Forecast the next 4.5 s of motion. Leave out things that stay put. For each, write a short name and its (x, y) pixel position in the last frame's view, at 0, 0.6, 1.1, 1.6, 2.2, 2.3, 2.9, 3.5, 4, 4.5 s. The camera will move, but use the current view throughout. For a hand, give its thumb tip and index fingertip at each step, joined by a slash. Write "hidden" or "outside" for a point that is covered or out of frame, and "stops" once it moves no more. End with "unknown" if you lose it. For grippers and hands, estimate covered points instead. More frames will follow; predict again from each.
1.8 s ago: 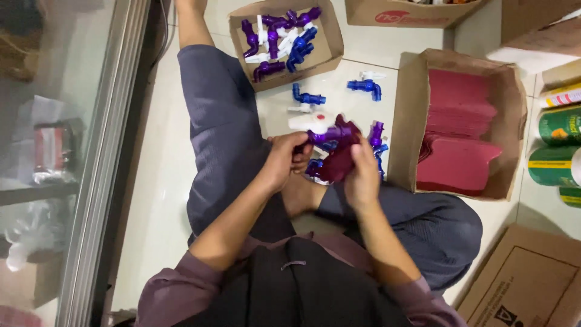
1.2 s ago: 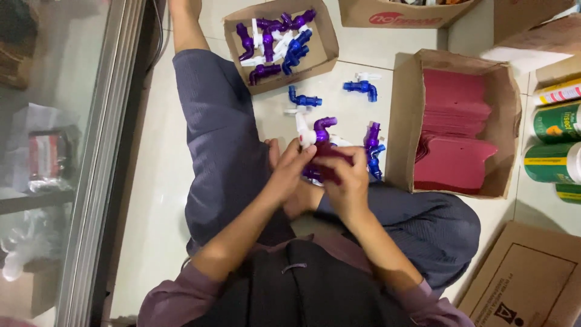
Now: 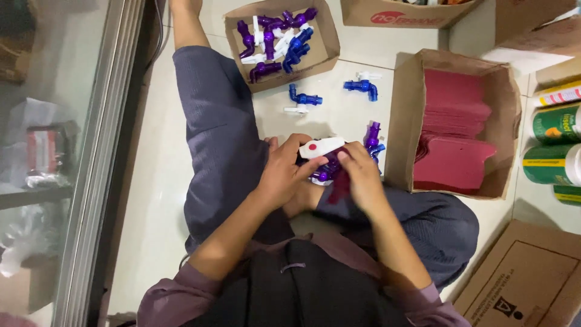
maroon cloth: (340, 177) (352, 167) (369, 147) (374, 124) (379, 135) (379, 135) (360, 119) (335, 162) (321, 144) (343, 159)
purple plastic tap: (327, 156) (297, 132) (298, 17) stops
blue plastic tap: (362, 86) (362, 86) (362, 86) (362, 86) (368, 82) (365, 84) (341, 130) (326, 137) (309, 157) (316, 161)
left hand: (327, 161)/(312, 145) (312, 128)/(294, 120) (340, 67)/(332, 59) (379, 120)/(363, 113) (359, 90)/(358, 80) (354, 94)/(352, 87) (340, 138)/(336, 133) (312, 155)/(300, 142) (313, 161)/(307, 154) (321, 170)/(312, 156)
right hand: (341, 153)/(333, 152) (359, 141)/(352, 145) (378, 135)/(371, 125) (386, 124)/(386, 114) (376, 131)/(379, 129) (373, 134)/(380, 129) (352, 132)/(349, 122) (332, 147)/(337, 155) (310, 168)/(307, 135) (326, 163)/(331, 144)

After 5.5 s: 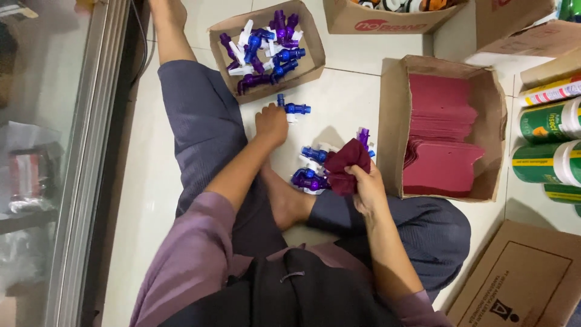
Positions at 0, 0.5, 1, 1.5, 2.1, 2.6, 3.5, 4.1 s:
maroon cloth: (346, 165) (329, 151) (321, 155) (346, 149) (325, 144) (323, 139) (333, 166) (345, 156)
blue plastic tap: (290, 108) (304, 137) (314, 150) (324, 160) (303, 114) (328, 144) (307, 142) (315, 155)
left hand: (282, 120)/(280, 119) (297, 144)/(298, 150) (306, 159)/(312, 161) (312, 172)/(319, 171) (289, 106)/(288, 107) (316, 128)/(316, 130) (294, 120)/(292, 119) (309, 169)/(313, 142)
right hand: (345, 169)/(350, 157) (340, 148)/(332, 135) (318, 165)/(312, 145) (349, 149)/(346, 135) (303, 147)/(324, 134) (330, 137)/(323, 117) (328, 170)/(318, 159) (317, 164)/(323, 152)

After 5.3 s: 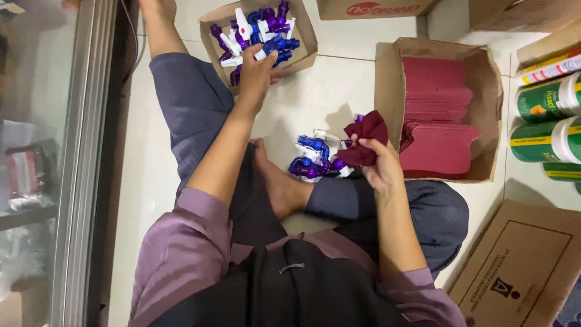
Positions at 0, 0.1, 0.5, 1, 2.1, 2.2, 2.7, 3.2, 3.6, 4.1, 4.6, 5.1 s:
maroon cloth: (365, 139) (368, 138) (367, 140) (355, 141) (339, 145) (341, 138) (345, 116) (328, 136) (319, 176) (320, 152) (336, 148) (341, 127)
blue plastic tap: (314, 144) (314, 144) (320, 149) (312, 142) (295, 114) (303, 119) (316, 136) (295, 149) (289, 162) (304, 134) (316, 137) (319, 143)
left hand: (273, 51)/(262, 45) (283, 66)/(281, 62) (316, 148)/(310, 136) (309, 148)/(296, 140) (300, 118)/(295, 119) (310, 122)/(307, 123) (312, 149)/(317, 141) (292, 153)/(303, 137) (286, 142)/(299, 138) (287, 129)/(292, 130) (304, 143)/(303, 130) (310, 160)/(308, 140)
right hand: (361, 142)/(365, 128) (368, 141)/(366, 128) (369, 139)/(376, 129) (352, 134)/(359, 127) (347, 131)/(347, 128) (355, 125)/(352, 121) (354, 106)/(348, 98) (328, 126)/(319, 118) (305, 170)/(307, 169) (297, 159)/(316, 152) (319, 136)/(330, 146) (340, 121)/(338, 121)

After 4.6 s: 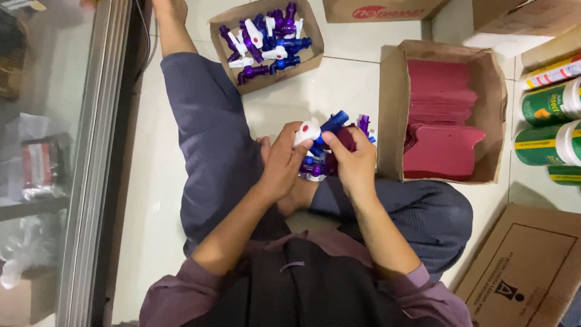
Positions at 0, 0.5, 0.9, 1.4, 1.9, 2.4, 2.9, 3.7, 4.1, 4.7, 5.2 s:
maroon cloth: (341, 145) (347, 125) (351, 142) (376, 142) (360, 145) (321, 126) (320, 169) (336, 147) (318, 135) (315, 175) (337, 131)
blue plastic tap: (322, 133) (325, 140) (258, 67) (246, 69) stops
blue plastic tap: (307, 164) (307, 164) (307, 164) (310, 165) (311, 163) (313, 122) (309, 129) (288, 126) (302, 128) (303, 124) (314, 145)
left hand: (310, 140)/(309, 127) (316, 158)/(313, 138) (251, 70)/(240, 73) (309, 155)/(305, 146) (311, 156)/(305, 147) (299, 122)/(302, 128) (294, 124)/(298, 122) (286, 118)/(290, 107) (291, 131)/(305, 128) (293, 109)/(298, 116) (312, 128)/(309, 144)
right hand: (324, 134)/(335, 143) (345, 119)/(344, 120) (362, 120)/(349, 127) (386, 133)/(380, 131) (365, 135)/(364, 130) (312, 139)/(308, 122) (314, 147)/(309, 141) (316, 143)/(328, 139) (311, 153)/(306, 133) (321, 160)/(314, 142) (335, 128)/(326, 117)

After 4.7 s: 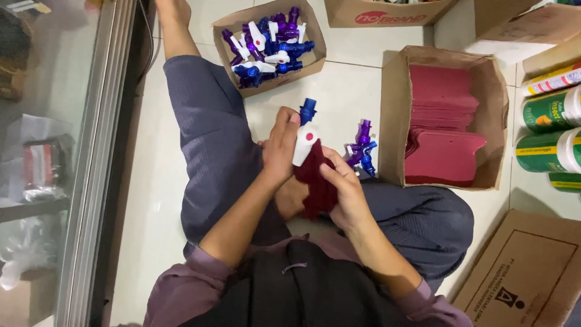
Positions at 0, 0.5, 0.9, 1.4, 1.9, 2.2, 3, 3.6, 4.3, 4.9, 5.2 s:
maroon cloth: (317, 180) (339, 136) (349, 157) (369, 153) (342, 135) (342, 130) (344, 120) (340, 152) (329, 160) (330, 150) (333, 147)
blue plastic tap: (305, 129) (316, 150) (274, 79) (253, 47) stops
purple plastic tap: (317, 169) (317, 169) (317, 169) (318, 160) (327, 124) (317, 131) (322, 148) (316, 139) (320, 126) (331, 123) (325, 116)
left hand: (295, 114)/(300, 121) (314, 132)/(311, 149) (259, 72)/(268, 80) (324, 173)/(316, 163) (320, 127)/(319, 135) (312, 130)/(318, 138) (323, 135)/(328, 150) (285, 115)/(297, 127) (300, 122)/(299, 117) (318, 132)/(318, 112) (315, 133)/(313, 112)
right hand: (322, 165)/(316, 147) (336, 134)/(328, 122) (358, 139)/(353, 137) (381, 138)/(375, 135) (332, 146)/(329, 128) (337, 136)/(330, 116) (342, 130)/(329, 113) (321, 149)/(332, 130) (308, 151)/(318, 148) (336, 127)/(331, 124) (331, 135)/(322, 133)

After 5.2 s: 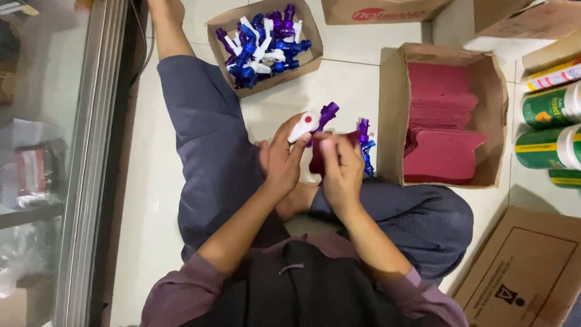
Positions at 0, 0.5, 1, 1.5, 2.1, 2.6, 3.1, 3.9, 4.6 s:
maroon cloth: (327, 151) (340, 133) (368, 146) (374, 151) (336, 130) (329, 160) (329, 135) (322, 150) (368, 136)
purple plastic tap: (317, 123) (324, 139) (268, 51) (269, 64) stops
purple plastic tap: (340, 166) (340, 166) (340, 166) (347, 164) (315, 128) (326, 117) (302, 125) (307, 132) (313, 126)
left hand: (309, 137)/(306, 116) (320, 153)/(320, 130) (269, 60)/(248, 50) (348, 176)/(340, 162) (319, 134)/(317, 134) (314, 129)/(308, 125) (297, 131)/(300, 137) (295, 125)/(301, 141) (299, 116)/(292, 117)
right hand: (325, 139)/(316, 137) (349, 105)/(339, 119) (386, 123)/(378, 125) (390, 131)/(382, 136) (330, 129)/(322, 116) (326, 134)/(328, 135) (311, 147)/(318, 121) (304, 157)/(322, 146) (377, 117)/(367, 123)

